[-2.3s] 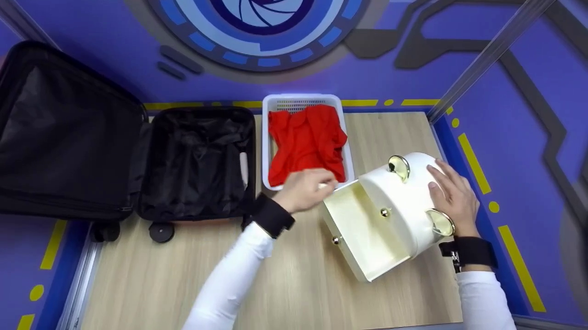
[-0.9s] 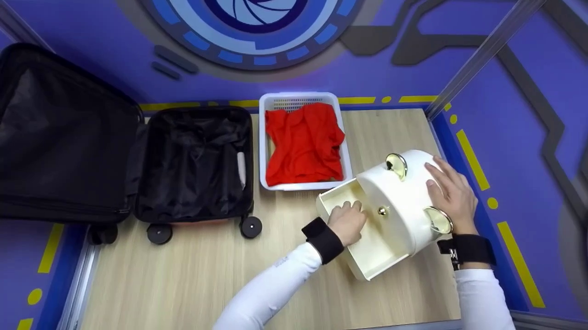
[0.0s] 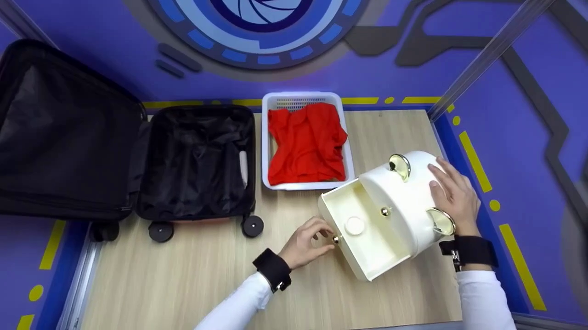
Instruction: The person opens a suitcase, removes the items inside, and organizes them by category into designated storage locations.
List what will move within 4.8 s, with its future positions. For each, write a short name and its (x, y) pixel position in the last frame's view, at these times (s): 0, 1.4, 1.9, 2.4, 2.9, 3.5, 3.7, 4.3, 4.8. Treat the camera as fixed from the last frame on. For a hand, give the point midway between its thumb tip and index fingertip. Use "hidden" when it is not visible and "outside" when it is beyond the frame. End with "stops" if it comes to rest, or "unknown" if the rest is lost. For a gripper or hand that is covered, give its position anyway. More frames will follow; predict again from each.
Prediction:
cream middle drawer with gold knob: (363, 230) (375, 219) stops
cream bottom drawer with gold knob: hidden hidden hidden (368, 228) (369, 227) (361, 231) (355, 234) (346, 239) (347, 240)
left hand: (337, 242) (377, 221) (371, 219) (367, 226) (366, 229) (349, 237) (337, 242) (323, 250) (289, 190)

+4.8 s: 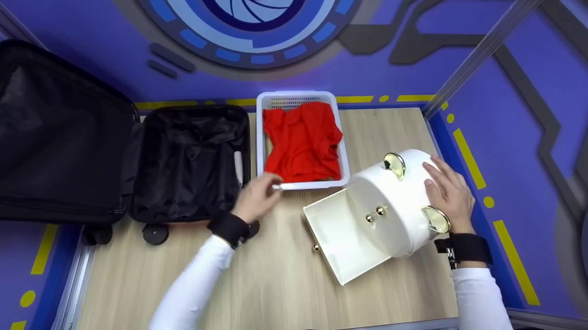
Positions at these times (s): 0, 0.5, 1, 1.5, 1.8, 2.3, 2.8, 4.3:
white tube with black cap: (239, 169) (239, 166) (240, 164) (235, 140) (274, 155) (339, 232) (343, 245) (333, 239)
left hand: (284, 190) (242, 155) (242, 169) (244, 150) (284, 165) (340, 237) (346, 247) (319, 251)

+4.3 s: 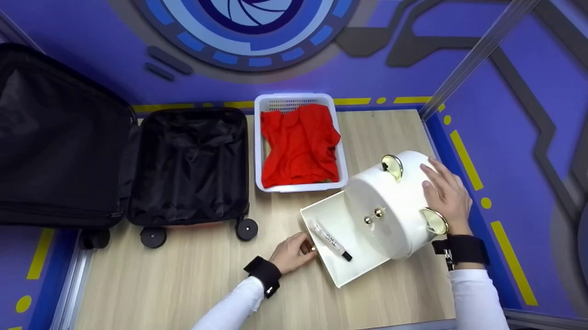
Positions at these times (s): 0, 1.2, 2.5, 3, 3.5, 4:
white cosmetic organizer with gold ears: (401, 204) (401, 204) (401, 204) (401, 201) (400, 177) hidden
cream bottom drawer with gold knob: (341, 240) (362, 228) (361, 227) hidden hidden hidden
left hand: (318, 253) (356, 231) (284, 220) (247, 224) (252, 226) unknown
right hand: (426, 178) (426, 178) (404, 216) (377, 210) (396, 184) unknown

